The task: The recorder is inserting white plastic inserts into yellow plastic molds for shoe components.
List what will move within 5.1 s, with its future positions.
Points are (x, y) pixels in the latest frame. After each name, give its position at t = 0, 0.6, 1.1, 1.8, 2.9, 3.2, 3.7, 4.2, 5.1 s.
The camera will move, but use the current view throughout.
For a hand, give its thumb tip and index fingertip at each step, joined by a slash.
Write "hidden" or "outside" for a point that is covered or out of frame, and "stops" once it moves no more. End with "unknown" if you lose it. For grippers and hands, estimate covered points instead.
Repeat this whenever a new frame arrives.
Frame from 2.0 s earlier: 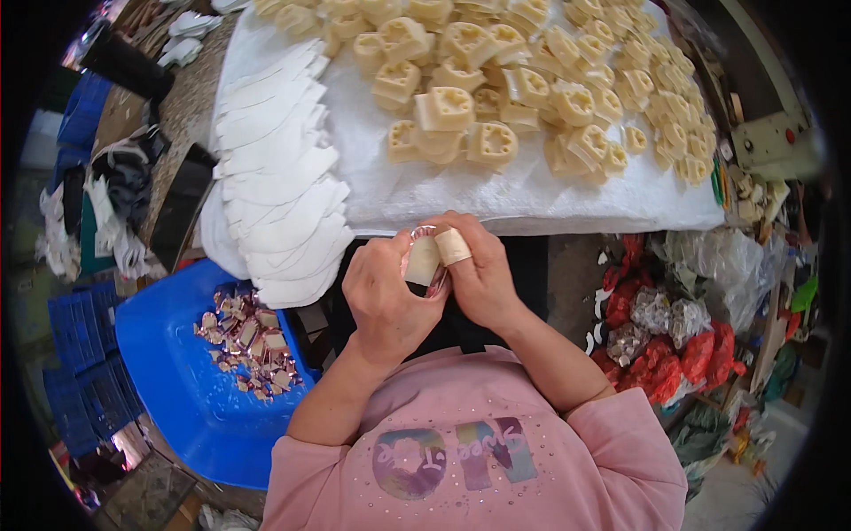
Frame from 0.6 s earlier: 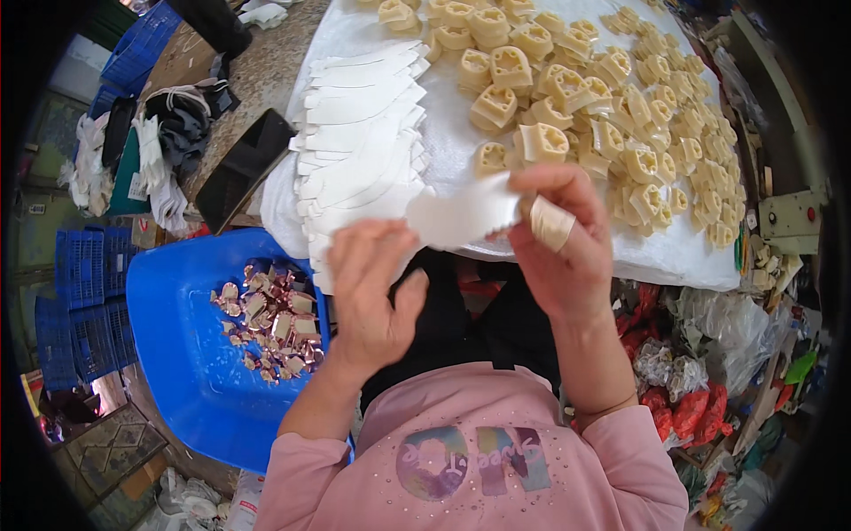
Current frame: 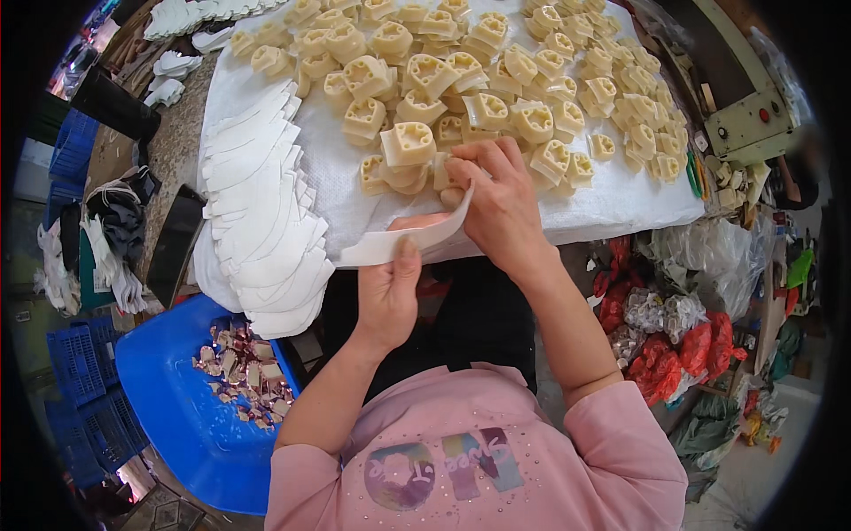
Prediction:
white strip with metallic pink face: (410, 240) (449, 226) (352, 265) (351, 285) (379, 275) (393, 291) (408, 296) (402, 259) (423, 288)
yellow plastic heel block: (449, 173) (529, 158) (417, 263) (394, 296) (393, 271) (402, 286) (405, 290) (384, 288) (412, 297)
left hand: (397, 238)/(425, 218) (454, 226)/(464, 212) (352, 264)/(380, 240) (353, 290)/(385, 262) (371, 289)/(375, 271) (379, 289)/(382, 268) (412, 300)/(396, 296) (380, 300)/(367, 301) (398, 305)/(392, 303)
right hand: (467, 189)/(452, 167) (530, 173)/(530, 138) (436, 265)/(425, 240) (412, 290)/(403, 282) (425, 291)/(412, 285) (430, 294)/(413, 285) (428, 306)/(410, 298) (439, 272)/(428, 259) (433, 283)/(420, 266)

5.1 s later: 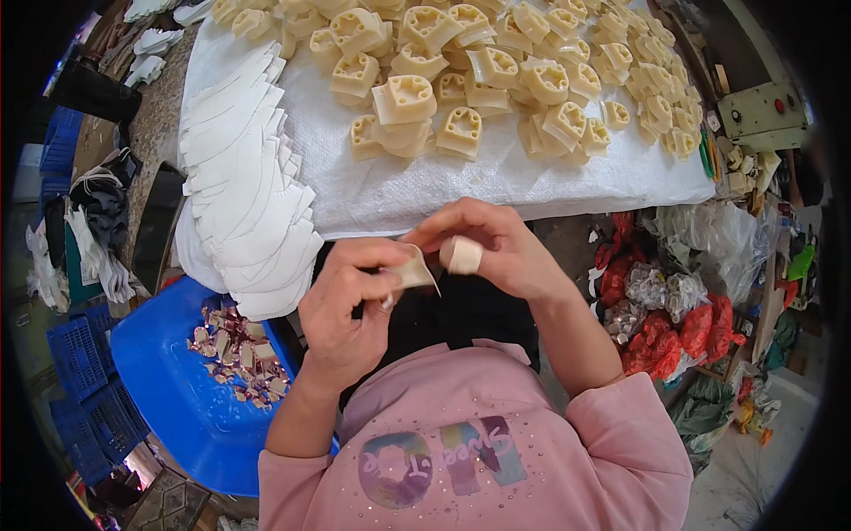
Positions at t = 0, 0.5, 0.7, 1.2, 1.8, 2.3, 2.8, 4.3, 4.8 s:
white strip with metallic pink face: (423, 263) (424, 271) (401, 246) (419, 246) (405, 257) (398, 250) (403, 256) (409, 289) (428, 283)
yellow plastic heel block: (411, 272) (408, 268) (405, 257) (426, 263) (423, 255) (414, 274) (419, 274) (413, 268) (415, 265)
left hand: (395, 281)/(388, 280) (401, 274)/(397, 275) (392, 261)/(384, 249) (412, 259)/(409, 251) (420, 287)/(418, 279) (395, 267)/(394, 206) (391, 267)/(387, 208) (416, 281)/(411, 239) (439, 263)/(403, 240)
right hand: (434, 257)/(419, 237) (413, 261)/(398, 221) (443, 240)/(422, 195) (421, 254)/(423, 237) (432, 271)/(416, 207) (414, 280)/(409, 235) (411, 265)/(382, 250) (429, 245)/(426, 247) (433, 233)/(408, 233)

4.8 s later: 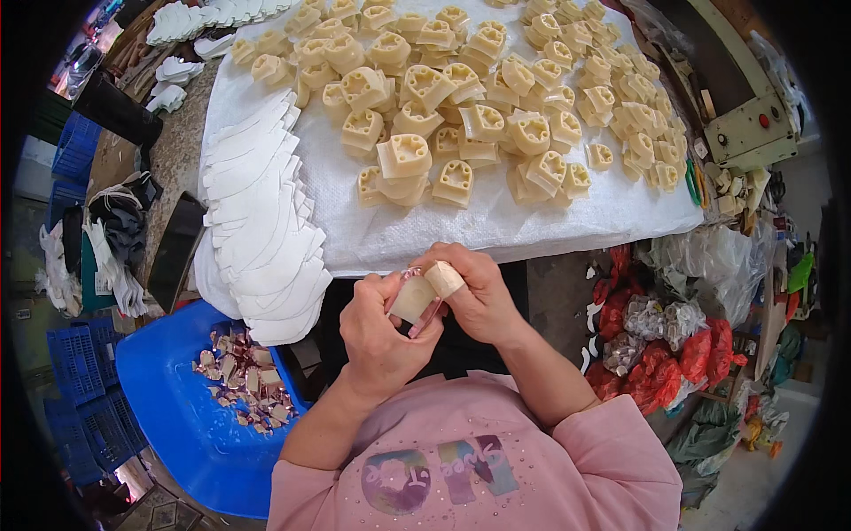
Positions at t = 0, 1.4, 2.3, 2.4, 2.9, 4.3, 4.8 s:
white strip with metallic pink face: (424, 316) (365, 280) hidden hidden hidden hidden hidden
yellow plastic heel block: (414, 300) (367, 285) hidden hidden hidden hidden hidden
white strip with metallic pink face: hidden hidden hidden hidden (254, 265) (367, 259) (476, 233)
left hand: (435, 299)/(402, 278) (365, 310)/(360, 285) (256, 285)/(230, 263) (266, 274)/(234, 251) (273, 271)/(236, 250) (349, 256)/(377, 239) (460, 238)/(469, 218)
right hand: (429, 273)/(408, 272) (367, 303)/(370, 274) (274, 240)/(254, 238) (264, 246)/(247, 244) (262, 255)/(255, 248) (472, 211)/(461, 175) (478, 203)/(478, 175)

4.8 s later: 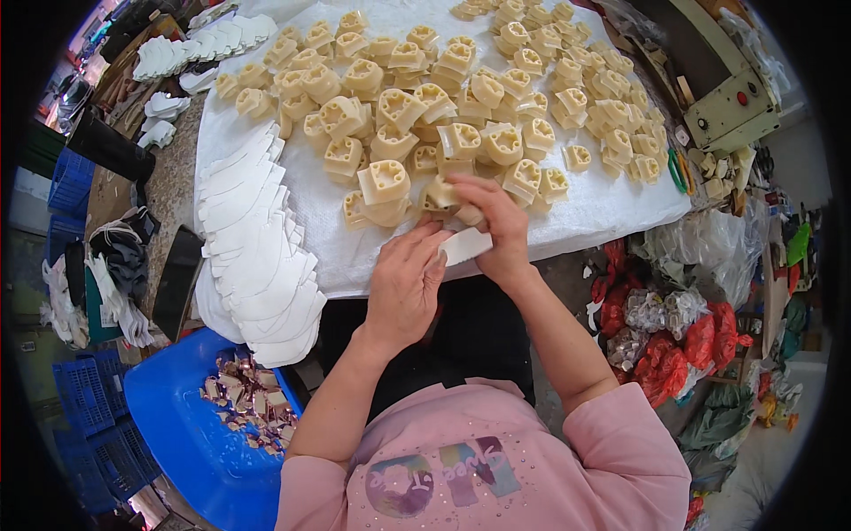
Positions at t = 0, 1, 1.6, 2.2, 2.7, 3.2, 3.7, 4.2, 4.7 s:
white strip with metallic pink face: (459, 247) (346, 303) (353, 304) (381, 299) (402, 320) (365, 271) (418, 307) (411, 307) (422, 333)
yellow plastic heel block: (443, 195) (387, 314) (379, 299) (390, 295) (405, 321) (350, 298) (410, 327) (404, 310) (407, 326)
left hand: (444, 254)/(452, 233) (349, 314)/(381, 283) (341, 308)/(349, 295) (378, 317)/(377, 298) (409, 316)/(395, 321) (352, 315)/(347, 314) (405, 341)/(403, 339) (397, 323)/(398, 321) (410, 332)/(404, 334)
right hand: (460, 218)/(457, 191) (408, 301)/(395, 298) (413, 310)/(399, 306) (416, 301)/(399, 297) (433, 330)/(414, 330) (402, 328)/(404, 303) (447, 296)/(429, 296) (422, 311)/(407, 304) (414, 321)/(404, 294)

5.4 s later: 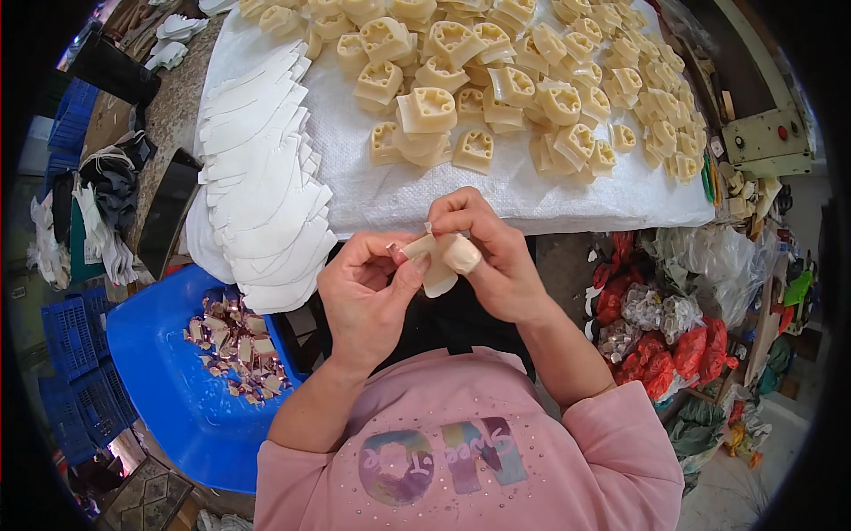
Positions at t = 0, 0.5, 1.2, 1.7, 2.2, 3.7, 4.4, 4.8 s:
white strip with metallic pink face: (419, 248) (447, 259) (405, 253) (406, 257) (408, 261) (424, 283) (437, 301) (438, 281)
left hand: (419, 256)/(411, 252) (429, 274)/(416, 262) (408, 269)/(407, 213) (411, 289)/(412, 220) (408, 270)/(398, 217) (422, 289)/(408, 235) (454, 283)/(420, 253) (448, 266)/(413, 249)
right hand: (440, 254)/(438, 236) (478, 256)/(462, 217) (423, 280)/(421, 244) (411, 271)/(399, 274) (429, 279)/(404, 243) (457, 229)/(437, 238) (453, 251)/(430, 253) (454, 237)/(422, 236)

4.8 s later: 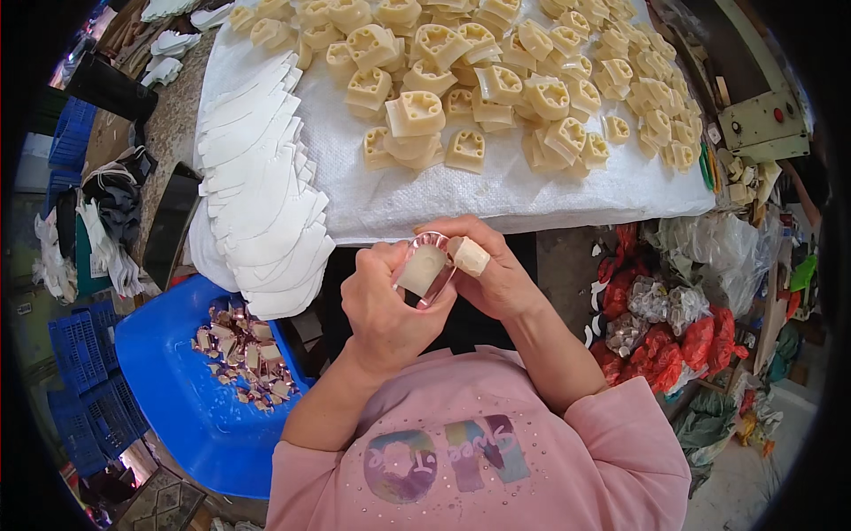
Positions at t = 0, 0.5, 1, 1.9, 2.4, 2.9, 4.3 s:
white strip with metallic pink face: (436, 281) (421, 264) (391, 269) hidden hidden hidden hidden
yellow plastic heel block: (423, 269) (408, 257) (395, 275) hidden hidden hidden hidden
white strip with metallic pink face: hidden hidden hidden hidden (262, 251) (347, 267) (356, 247)
yellow plastic heel block: (465, 150) (465, 150) (465, 150) (465, 150) (465, 150) (465, 150) (416, 260)
left hand: (446, 266)/(409, 250) (437, 267)/(400, 242) (404, 294)/(388, 282) (274, 272)/(224, 234) (285, 272)/(238, 227) (373, 299)/(355, 239) (368, 251)/(404, 225)
right hand: (450, 238)/(419, 237) (450, 248)/(417, 224) (390, 272)/(401, 258) (279, 243)/(262, 233) (295, 246)/(268, 241) (378, 262)/(370, 250) (430, 257)/(442, 235)

